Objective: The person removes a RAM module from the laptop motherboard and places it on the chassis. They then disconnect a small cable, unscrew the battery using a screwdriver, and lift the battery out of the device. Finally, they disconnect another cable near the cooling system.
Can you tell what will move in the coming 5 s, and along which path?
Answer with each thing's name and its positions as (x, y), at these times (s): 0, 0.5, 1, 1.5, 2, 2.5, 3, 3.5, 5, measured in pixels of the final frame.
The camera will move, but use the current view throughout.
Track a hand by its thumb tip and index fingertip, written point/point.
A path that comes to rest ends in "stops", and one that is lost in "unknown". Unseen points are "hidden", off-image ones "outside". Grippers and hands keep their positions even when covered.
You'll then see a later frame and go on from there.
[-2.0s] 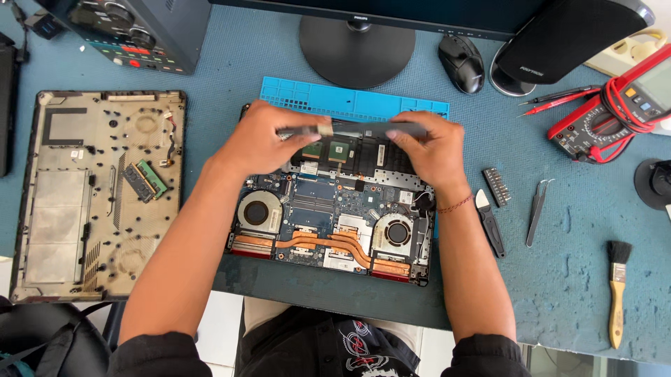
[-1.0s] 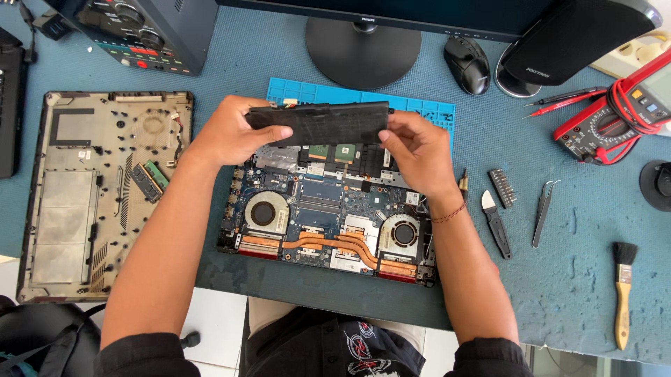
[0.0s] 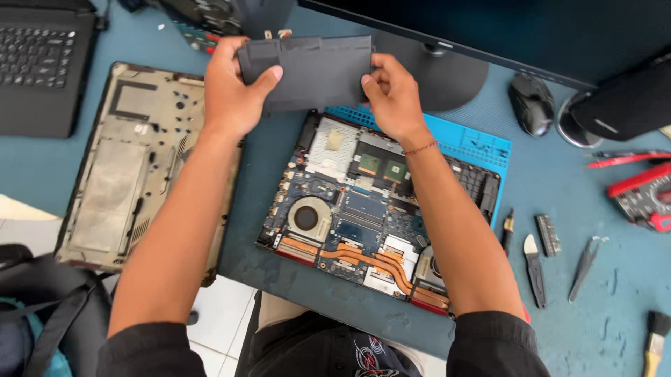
flat black laptop battery: (306, 73) (307, 144) (193, 163) (176, 163) (177, 165) (177, 164) (101, 200) stops
left hand: (276, 71)/(256, 48) (251, 201)/(219, 164) (133, 247)/(108, 233) (108, 237)/(88, 236) (104, 238)/(75, 235) (100, 243)/(64, 237) (240, 249)/(244, 250) (302, 240)/(300, 235) (310, 229)/(307, 203)
right hand: (366, 78)/(368, 64) (318, 114)/(318, 107) (148, 152)/(146, 122) (122, 160)/(118, 126) (122, 162)/(123, 131) (121, 167)/(122, 134) (273, 213)/(276, 212) (482, 278)/(485, 275) (476, 280)/(491, 271)

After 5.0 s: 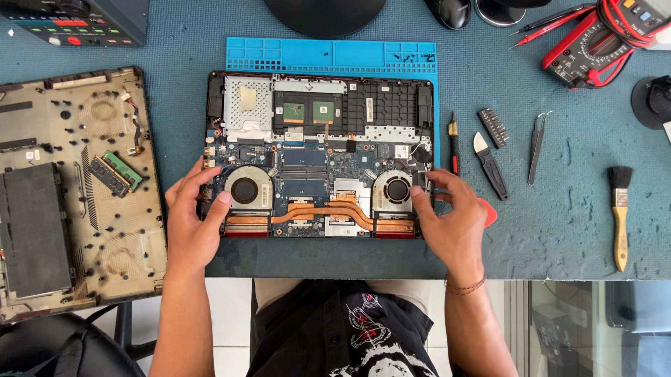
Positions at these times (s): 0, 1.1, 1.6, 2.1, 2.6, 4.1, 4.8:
left hand: (229, 194)/(218, 170) (232, 193)/(216, 166) (271, 196)/(261, 185) (388, 202)/(384, 187) (405, 176)/(404, 158) (389, 166)/(387, 152) (358, 150)/(354, 134)
right hand: (416, 189)/(428, 175) (396, 195)/(418, 167) (397, 192)/(419, 166) (407, 190)/(431, 165) (427, 185)/(441, 163) (429, 163)/(427, 162) (430, 165)/(429, 162)

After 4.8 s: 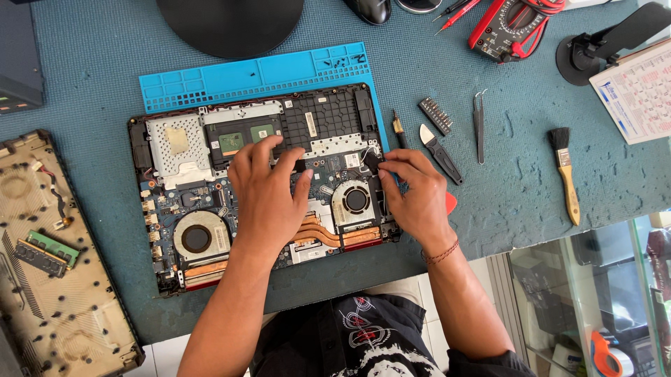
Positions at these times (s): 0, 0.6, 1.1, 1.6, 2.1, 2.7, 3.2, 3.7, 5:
left hand: (307, 171)/(300, 156) (288, 172)/(289, 150) (390, 246)/(388, 231) (279, 173)/(284, 158) (272, 167)/(281, 152) (275, 167)/(284, 154) (275, 167)/(283, 153) (274, 167)/(282, 154) (254, 166)/(268, 148)
right hand: (383, 171)/(380, 168) (385, 162)/(382, 154) (379, 166)/(376, 149) (339, 164)/(336, 154) (302, 173)/(301, 168) (300, 165)/(304, 165) stops

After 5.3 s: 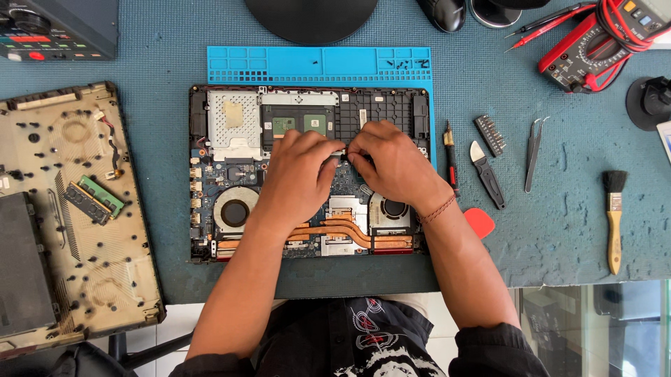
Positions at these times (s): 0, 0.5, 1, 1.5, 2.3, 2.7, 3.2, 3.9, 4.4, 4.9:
left hand: (333, 160)/(342, 147) (344, 158)/(344, 157) (341, 158)/(341, 158) stops
right hand: (351, 155)/(354, 156) (351, 154)/(357, 155) (361, 141)/(358, 145) (360, 149)/(355, 148) (355, 152)/(351, 150) (351, 154)/(346, 154) (356, 151)/(354, 158) (352, 155)/(352, 149) (399, 158)/(399, 157) (350, 163)/(354, 167)

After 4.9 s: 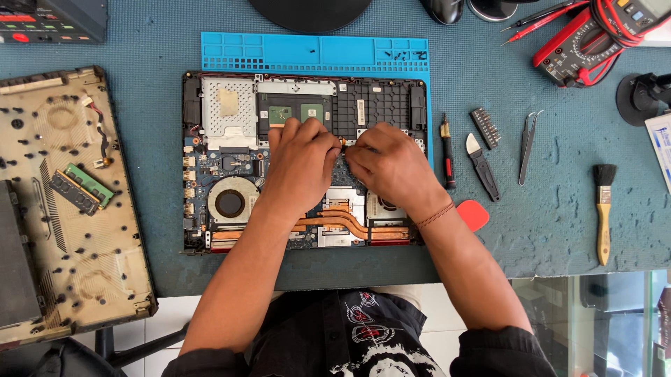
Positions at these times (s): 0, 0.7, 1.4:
right hand: (350, 152)/(353, 157) (344, 152)/(349, 153) (354, 136)/(350, 134)

